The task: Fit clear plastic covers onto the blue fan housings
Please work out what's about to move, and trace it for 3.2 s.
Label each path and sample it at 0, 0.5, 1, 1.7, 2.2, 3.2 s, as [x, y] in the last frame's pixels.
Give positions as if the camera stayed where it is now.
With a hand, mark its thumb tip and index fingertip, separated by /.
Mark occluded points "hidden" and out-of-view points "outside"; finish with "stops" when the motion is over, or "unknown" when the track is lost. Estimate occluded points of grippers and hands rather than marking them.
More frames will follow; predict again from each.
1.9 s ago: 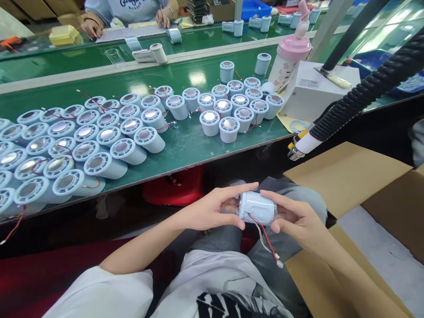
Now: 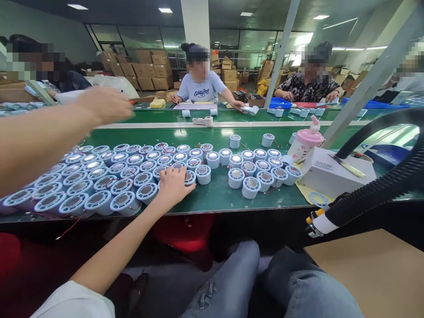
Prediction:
blue fan housing: [176, 177] [240, 243] [264, 256] [273, 263] [276, 270] [278, 273]
clear plastic cover: hidden [290, 279] [280, 266] [283, 272] [284, 277] [287, 281]
left hand: [193, 184]/[186, 172] [239, 222]/[243, 235] [273, 277]/[274, 250] [273, 286]/[278, 245] [269, 305]/[284, 249] [266, 309]/[287, 256]

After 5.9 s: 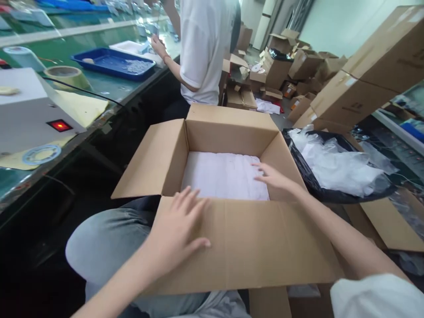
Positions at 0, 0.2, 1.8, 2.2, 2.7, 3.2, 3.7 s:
white packing sheet: [224, 177] [220, 179] [305, 156] stops
left hand: [198, 239]/[201, 203] [206, 240]/[213, 201] [207, 175]/[207, 169] [206, 175]/[205, 171] unknown
right hand: [255, 176]/[255, 166] [227, 186]/[228, 172] [247, 140]/[246, 140] [204, 177]/[202, 170] [209, 164]/[210, 163] [220, 147]/[220, 148] [217, 155]/[218, 155]

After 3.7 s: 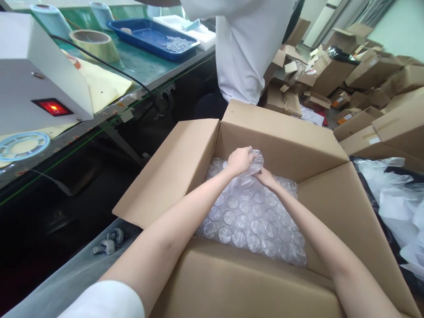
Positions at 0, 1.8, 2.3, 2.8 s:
left hand: [256, 156]/[252, 159] [238, 173]/[233, 169] unknown
right hand: [250, 168]/[251, 166] [242, 179]/[243, 176] [250, 168]/[252, 167] [260, 159]/[263, 160]

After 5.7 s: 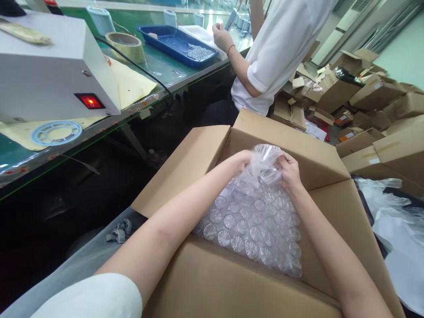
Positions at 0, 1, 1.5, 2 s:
thin plastic bag holding clear covers: [257, 205] [251, 211] [253, 219] [256, 215]
right hand: [277, 153]/[272, 156] [251, 170]/[249, 172] [252, 187]/[252, 187] [268, 173]/[268, 172]

